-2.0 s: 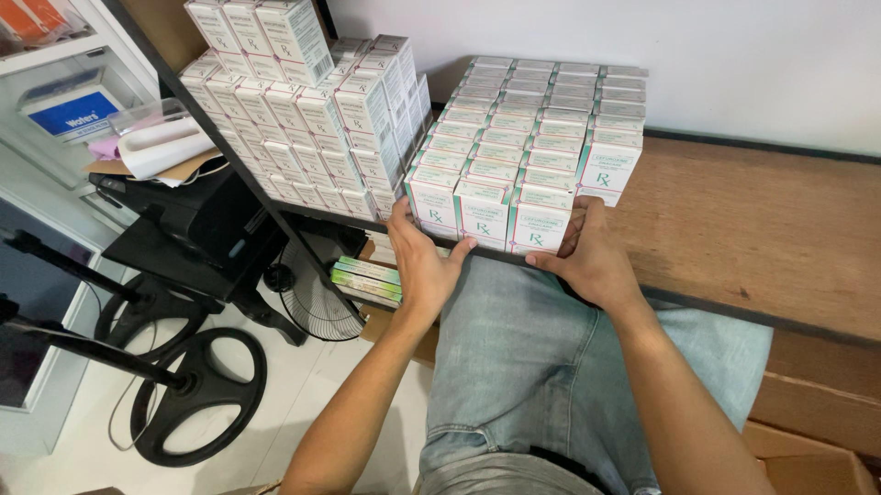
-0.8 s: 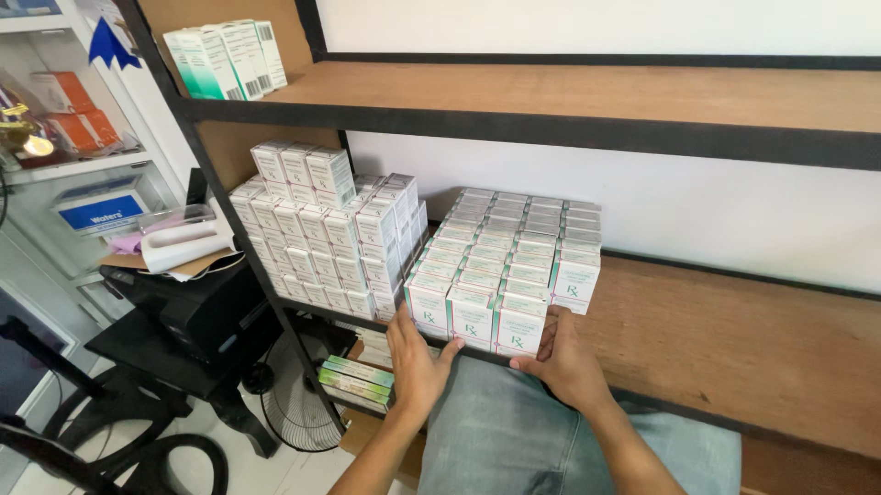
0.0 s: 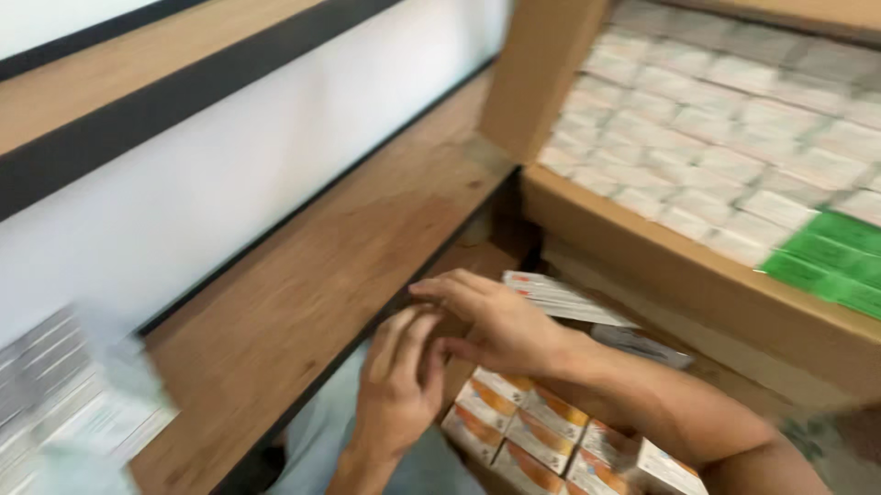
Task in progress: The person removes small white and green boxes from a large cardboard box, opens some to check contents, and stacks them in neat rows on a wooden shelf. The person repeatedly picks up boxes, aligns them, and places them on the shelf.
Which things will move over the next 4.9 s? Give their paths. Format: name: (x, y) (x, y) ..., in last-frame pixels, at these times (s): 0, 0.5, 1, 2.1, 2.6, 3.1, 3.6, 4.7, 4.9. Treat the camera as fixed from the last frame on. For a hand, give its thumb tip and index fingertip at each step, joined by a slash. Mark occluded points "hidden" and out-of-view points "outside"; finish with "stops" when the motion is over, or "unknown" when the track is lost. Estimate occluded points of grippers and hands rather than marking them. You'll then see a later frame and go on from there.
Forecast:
bunch of white and green medicine boxes: hidden outside outside outside outside (636, 271) (297, 388) outside outside
left hand: (437, 346)/(427, 309) (631, 352)/(632, 276) (636, 361)/(637, 286) (637, 368)/(640, 296) (642, 370)/(643, 294) (625, 341)/(577, 253) (352, 400)/(221, 352) outside outside
right hand: (447, 348)/(420, 289) outside outside outside outside (643, 326)/(677, 207) (373, 427)/(333, 289) outside/(237, 455) outside/(230, 465)

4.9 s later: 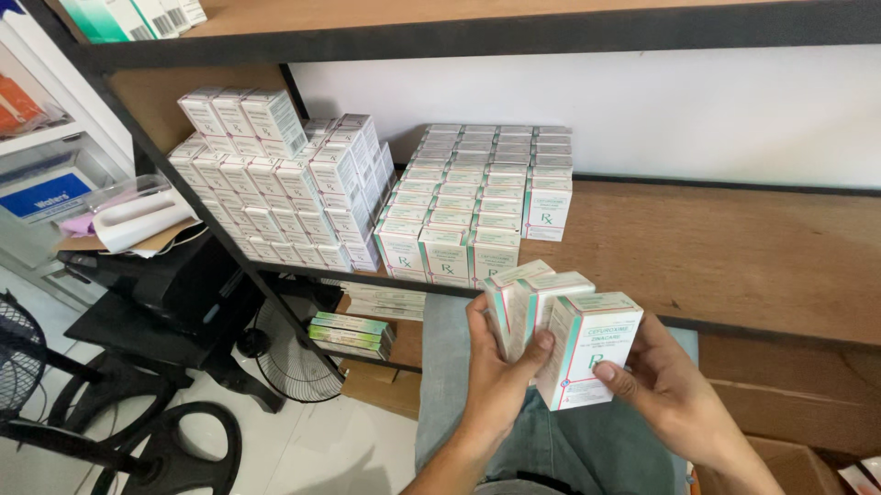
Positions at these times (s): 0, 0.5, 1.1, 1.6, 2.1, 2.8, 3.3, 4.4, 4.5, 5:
bunch of white and green medicine boxes: (562, 334) (517, 319) (572, 336) (580, 360) (584, 241) (547, 231) (555, 230) stops
left hand: (548, 331)/(505, 291) (514, 320)/(484, 295) (515, 324)/(482, 302) (544, 378)/(524, 311) (544, 278)/(491, 204) (504, 265)/(498, 213) (687, 300)/(716, 214) outside outside outside
right hand: (600, 366)/(598, 310) (686, 320)/(679, 277) (588, 370)/(601, 313) (580, 409)/(586, 338) (564, 277)/(603, 203) (532, 265)/(566, 264) (685, 324)/(744, 245) unknown

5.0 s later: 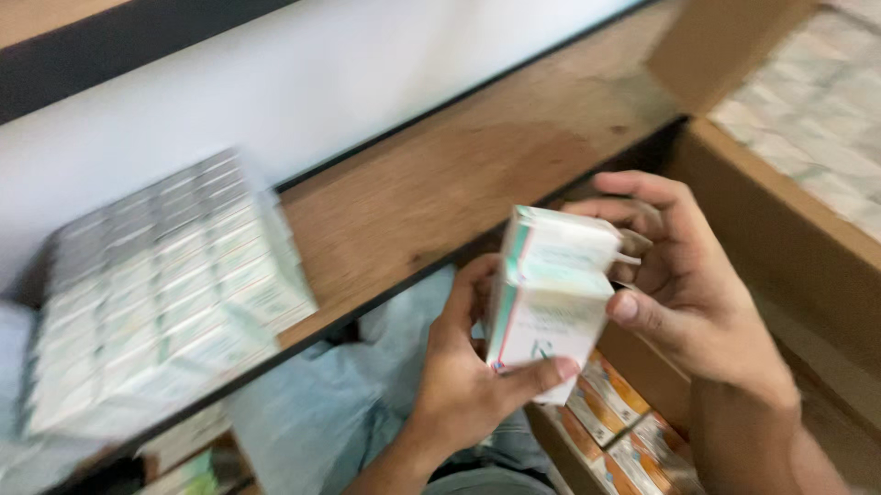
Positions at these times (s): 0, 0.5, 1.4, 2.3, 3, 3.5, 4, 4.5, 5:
white and green medicine box: (564, 241) (374, 301) (391, 402) (364, 395) (354, 393) (361, 399) (368, 404) (371, 408) (359, 401)
white and green medicine box: (548, 330) (396, 363) (397, 451) (367, 453) (371, 444) (376, 451) (376, 459) (374, 462) (370, 455)
left hand: (574, 365)/(511, 260) (404, 403)/(346, 339) (397, 484)/(350, 395) outside/(329, 402) outside/(333, 398) outside/(338, 397) outside/(342, 404) outside/(344, 402) outside/(335, 399)
right hand: (588, 315)/(605, 194) (429, 364)/(422, 313) (411, 376)/(396, 349) (392, 415)/(376, 390) (391, 392)/(386, 374) (394, 391)/(394, 365) (420, 396)/(413, 382) (424, 393)/(419, 381) (399, 401)/(394, 380)

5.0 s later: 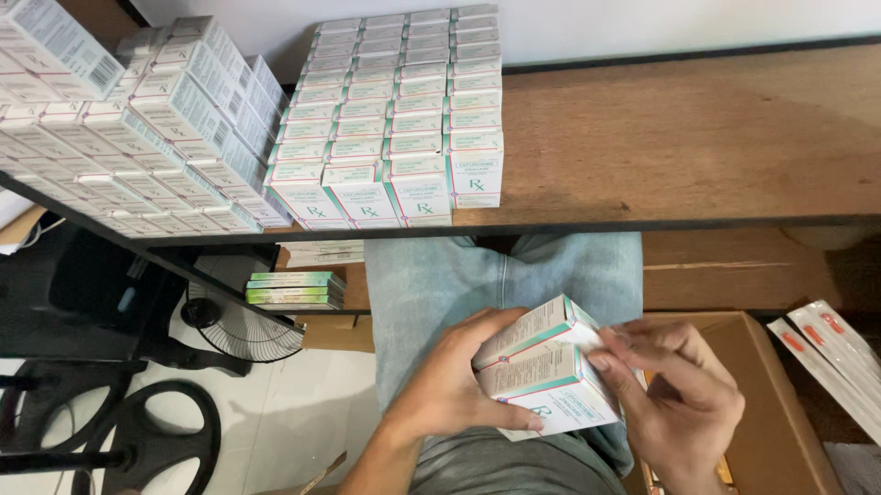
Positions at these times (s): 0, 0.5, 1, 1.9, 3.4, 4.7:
white and green medicine box: (537, 330) (519, 252) (490, 176) (475, 176) stops
white and green medicine box: (548, 389) (528, 315) (503, 217) (497, 321) hidden (545, 48)
left hand: (535, 430)/(529, 318) (521, 353)/(494, 252) (493, 251)/(444, 191) (480, 314)/(487, 289) (525, 111)/(523, 91) (814, 98)/(862, 5)
right hand: (597, 358)/(607, 337) (525, 347)/(570, 240) (498, 234)/(518, 184) (525, 367)/(498, 331) (556, 97)/(557, 82) (802, 137)/(793, 78)

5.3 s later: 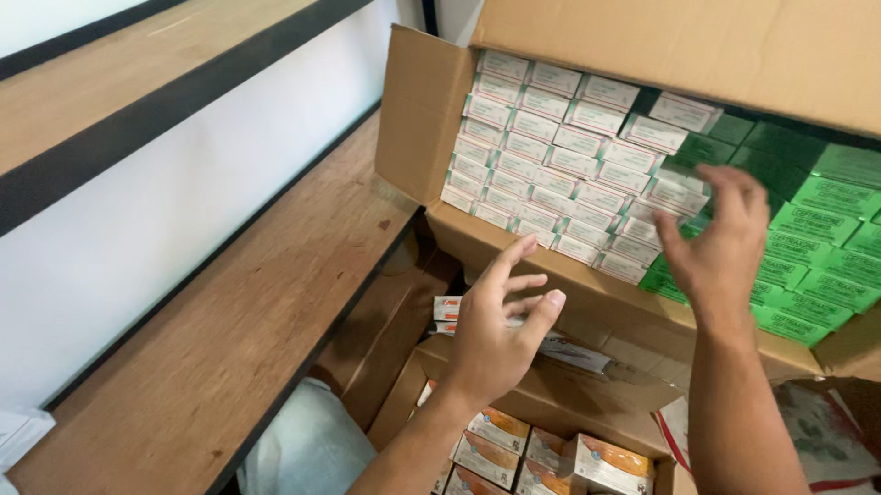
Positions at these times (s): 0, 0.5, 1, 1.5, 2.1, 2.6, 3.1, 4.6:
white and green medicine box: (680, 190) (682, 190) (677, 182) (672, 178) (713, 215) stops
bunch of white and green medicine boxes: (668, 124) (668, 124) (668, 124) (668, 124) (660, 125) (656, 127) (656, 121) (460, 346)
left hand: (554, 295)/(532, 236) (559, 303)/(538, 251) (544, 307)/(524, 256) (539, 315)/(517, 262) (542, 327)/(523, 271) (544, 337)/(525, 280) (543, 348)/(525, 289) (424, 427)/(397, 336)
right hand: (645, 221)/(688, 173) (646, 217)/(682, 169) (649, 214)/(684, 162) (659, 199)/(701, 165) (619, 151)/(689, 141) (617, 159)/(710, 117) (635, 137)/(712, 112) (498, 359)/(513, 268)

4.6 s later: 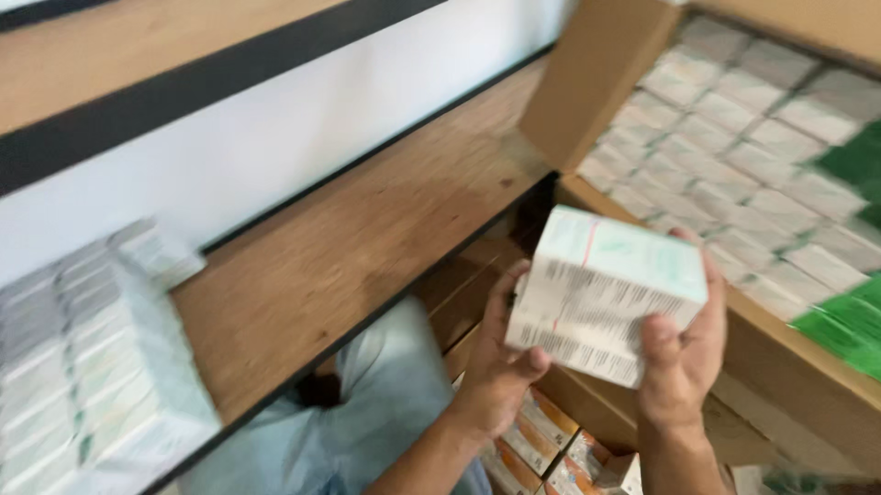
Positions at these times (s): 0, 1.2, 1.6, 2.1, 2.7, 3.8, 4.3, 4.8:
bunch of white and green medicine boxes: (606, 296) (372, 476) (383, 451) (364, 469) (371, 441) (366, 432) (369, 446) (373, 439)
left hand: (550, 355)/(528, 272) outside/(356, 409) outside/(328, 421) (302, 494)/(344, 423) (325, 434)/(386, 422) (330, 420)/(392, 415) (324, 465)/(328, 410) (291, 438)/(335, 411)
right hand: (659, 317)/(690, 238) outside/(394, 407) (433, 477)/(430, 368) (483, 386)/(509, 317) (417, 443)/(361, 405) (396, 478)/(351, 432) (413, 449)/(387, 401) (445, 427)/(419, 444)

